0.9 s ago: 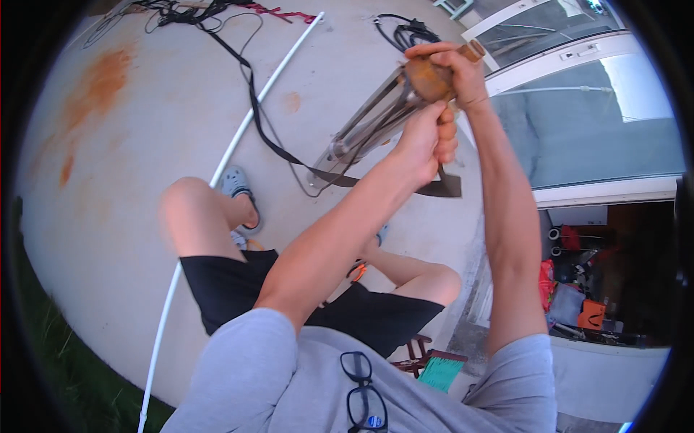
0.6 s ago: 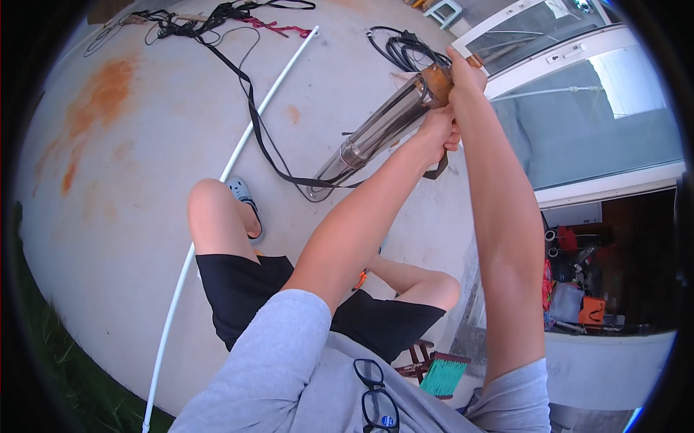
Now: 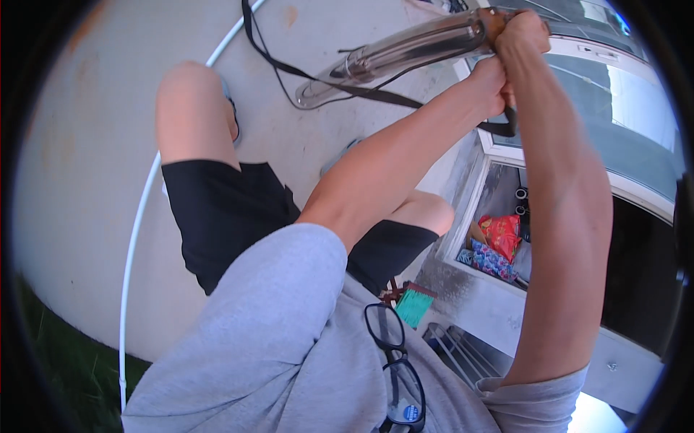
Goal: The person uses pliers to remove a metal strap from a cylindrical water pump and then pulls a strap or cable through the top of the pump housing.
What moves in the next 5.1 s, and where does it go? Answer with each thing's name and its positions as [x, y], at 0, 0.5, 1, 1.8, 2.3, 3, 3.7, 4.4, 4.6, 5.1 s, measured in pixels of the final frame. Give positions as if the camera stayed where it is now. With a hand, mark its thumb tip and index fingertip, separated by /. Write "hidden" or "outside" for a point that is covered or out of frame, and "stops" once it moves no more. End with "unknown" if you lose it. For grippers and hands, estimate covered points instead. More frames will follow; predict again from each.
steel cylindrical water pump with rusty top: [410, 51] [409, 53] [454, 43] [445, 45] [466, 45] [460, 47] [456, 45] [457, 46] [437, 44] [417, 36]
long dark woven strap: [401, 100] [392, 102] [416, 108] [461, 58] [499, 34] [482, 43] [483, 41] [442, 82] [439, 96] [405, 72]
left hand: [519, 53]/[529, 67] [520, 60]/[530, 73] [467, 94]/[450, 99] [481, 36]/[465, 39] [502, 35]/[507, 35] [489, 39]/[488, 41] [490, 40]/[489, 35] [502, 25]/[501, 28] [495, 41]/[487, 27] [491, 7]/outside
right hand: [514, 9]/[515, 13] [525, 19]/[517, 14] [485, 53]/[474, 61] [474, 47]/[476, 48] [479, 52]/[480, 42] [484, 56]/[484, 49] [483, 54]/[486, 55] [489, 49]/[478, 54] [477, 44]/[461, 55] [495, 36]/[453, 20]

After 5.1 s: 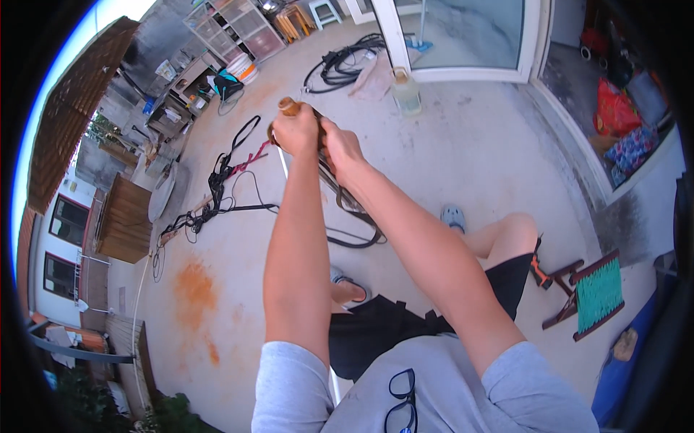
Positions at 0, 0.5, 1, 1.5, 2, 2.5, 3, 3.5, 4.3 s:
steel cylindrical water pump with rusty top: [329, 173] [316, 152] [329, 149] [350, 149] [332, 129] [299, 126] [295, 135] [303, 142] [329, 162]
long dark woven strap: [345, 204] [334, 190] [327, 167] [388, 184] [367, 124] [316, 128] [315, 121] [302, 102] [311, 123]
left hand: [303, 106]/[298, 112] [296, 97]/[289, 105] [314, 82]/[306, 84] [326, 73]/[312, 77] [306, 60]/[306, 64] [285, 97]/[285, 106] [285, 111]/[285, 118] [291, 123]/[291, 128] [319, 137]/[319, 143]
right hand: [323, 118]/[317, 143] [324, 122]/[313, 139] [335, 114]/[320, 136] [350, 98]/[352, 119] [340, 93]/[339, 106] [313, 128]/[312, 136] [312, 122]/[319, 127] [303, 100]/[304, 105] [306, 126]/[310, 128]

